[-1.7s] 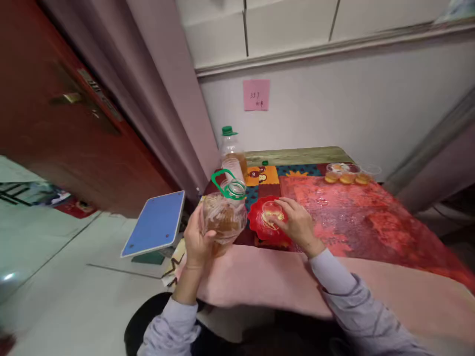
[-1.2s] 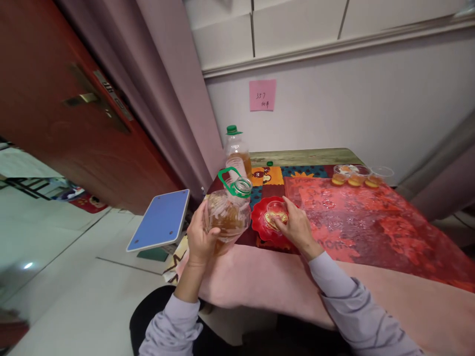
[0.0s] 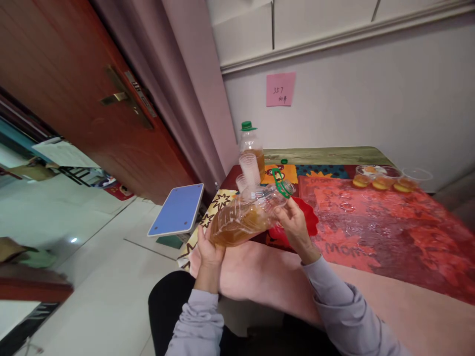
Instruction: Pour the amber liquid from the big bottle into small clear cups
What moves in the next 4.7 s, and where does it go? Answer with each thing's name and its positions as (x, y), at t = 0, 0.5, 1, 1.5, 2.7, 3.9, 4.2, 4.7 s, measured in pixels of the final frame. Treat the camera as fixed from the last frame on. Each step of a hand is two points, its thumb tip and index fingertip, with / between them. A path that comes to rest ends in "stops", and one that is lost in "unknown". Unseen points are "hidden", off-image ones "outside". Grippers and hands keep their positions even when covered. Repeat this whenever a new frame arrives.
big open bottle with green handle: (245, 218) (241, 218) (232, 224) stops
left hand: (206, 222)/(217, 220) (202, 222)/(212, 216) (195, 226)/(201, 221) (193, 226)/(198, 223) (192, 224)/(197, 219) (191, 221)/(198, 216) stops
right hand: (273, 207)/(273, 197) (274, 210)/(274, 203) (270, 210)/(265, 200) stops

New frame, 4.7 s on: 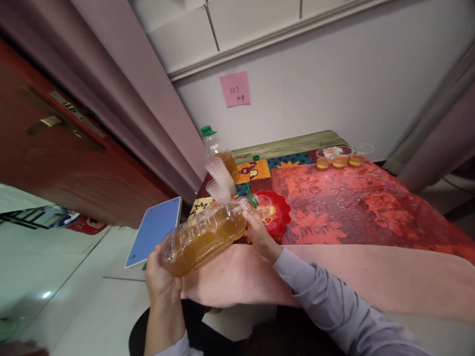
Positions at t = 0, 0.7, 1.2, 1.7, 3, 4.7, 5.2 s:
big open bottle with green handle: (205, 236) (206, 236) (206, 236) (206, 237) (206, 236) (200, 227) (201, 222)
right hand: (242, 211)/(237, 203) (242, 210)/(237, 203) (242, 210)/(236, 204) (242, 210)/(237, 203) (241, 210)/(236, 203) (193, 214)/(207, 199) (262, 212)/(264, 190)

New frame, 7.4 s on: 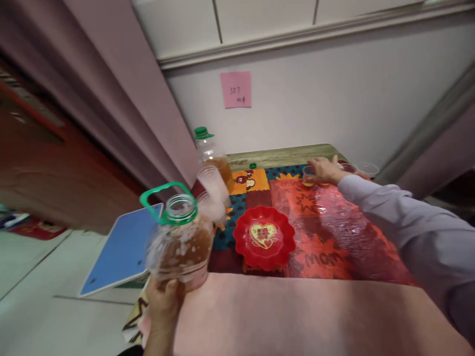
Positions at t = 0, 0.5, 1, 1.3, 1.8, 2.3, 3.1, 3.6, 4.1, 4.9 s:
big open bottle with green handle: (180, 247) (191, 242) (196, 240) (195, 242) (195, 238) (195, 239) (194, 236) (197, 243) (200, 252) (201, 256)
small clear plastic cup: hidden hidden hidden hidden (219, 201) (218, 202) (263, 226) stops
left hand: (174, 275)/(169, 272) (175, 277)/(169, 254) (178, 276)/(170, 249) stops
right hand: (304, 176)/(305, 166) (216, 204)/(211, 201) unknown

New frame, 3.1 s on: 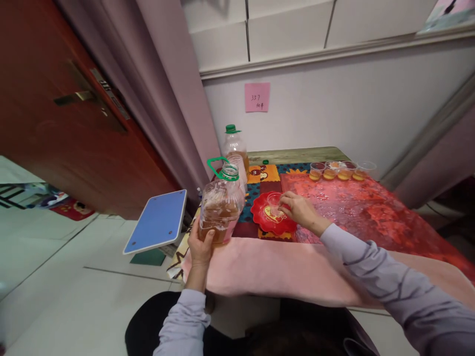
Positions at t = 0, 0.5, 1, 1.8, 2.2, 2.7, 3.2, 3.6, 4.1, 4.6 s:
big open bottle with green handle: (221, 206) (225, 208) (229, 211) (230, 215) (223, 220) (225, 223) (225, 223) (227, 221) stops
right hand: (280, 207)/(278, 207) (259, 204)/(262, 186) (250, 200)/(249, 186) (258, 197)/(253, 190) (258, 197)/(249, 193) (260, 198)/(250, 196) (262, 199)/(250, 198) (266, 197)/(253, 196) stops

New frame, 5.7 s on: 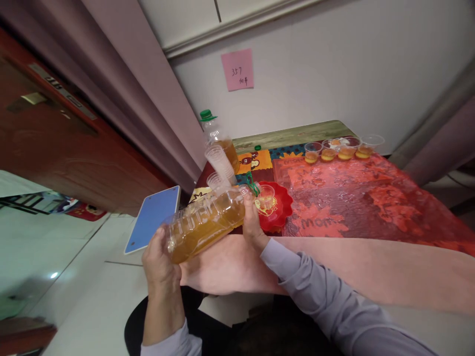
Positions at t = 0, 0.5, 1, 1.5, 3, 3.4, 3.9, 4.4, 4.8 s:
big open bottle with green handle: (207, 222) (207, 223) (207, 223) (207, 223) (204, 217) (197, 217) (204, 209) (198, 210) (195, 214)
small clear plastic cup: (266, 198) (266, 198) (266, 198) (266, 198) (266, 198) (266, 198) (267, 199) (263, 193) (287, 153)
left hand: (167, 227)/(165, 228) (166, 226)/(166, 227) (166, 226)/(166, 227) (167, 226)/(167, 227) (179, 238)/(180, 222) (190, 235)/(180, 223) (189, 234)/(179, 224) stops
right hand: (250, 194)/(237, 191) (249, 193)/(237, 193) (249, 193)/(236, 192) (249, 193)/(236, 192) (210, 201)/(220, 190) (198, 202)/(207, 186) (265, 199)/(266, 179) (260, 194)/(261, 177) (282, 154)/(285, 138)

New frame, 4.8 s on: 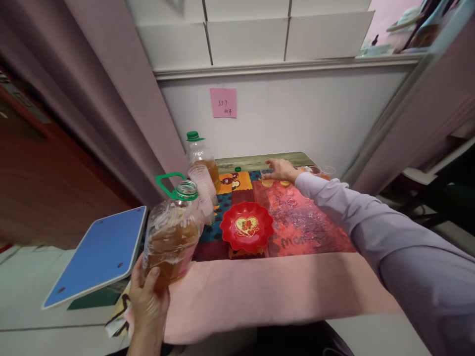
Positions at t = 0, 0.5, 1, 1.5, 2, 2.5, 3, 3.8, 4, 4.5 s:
big open bottle with green handle: (171, 240) (171, 241) (170, 241) (175, 239) (178, 238) stops
small clear plastic cup: hidden hidden hidden hidden hidden (211, 204) (212, 201) (212, 201) (211, 199) (211, 190)
right hand: (263, 178)/(265, 164) (268, 177)/(273, 168) (271, 180)/(274, 172) (263, 174)/(267, 164) (207, 214)/(203, 208) (210, 206)/(211, 204) (212, 202)/(212, 204) (213, 203)/(212, 205) (213, 203)/(213, 204) (210, 194)/(212, 192)

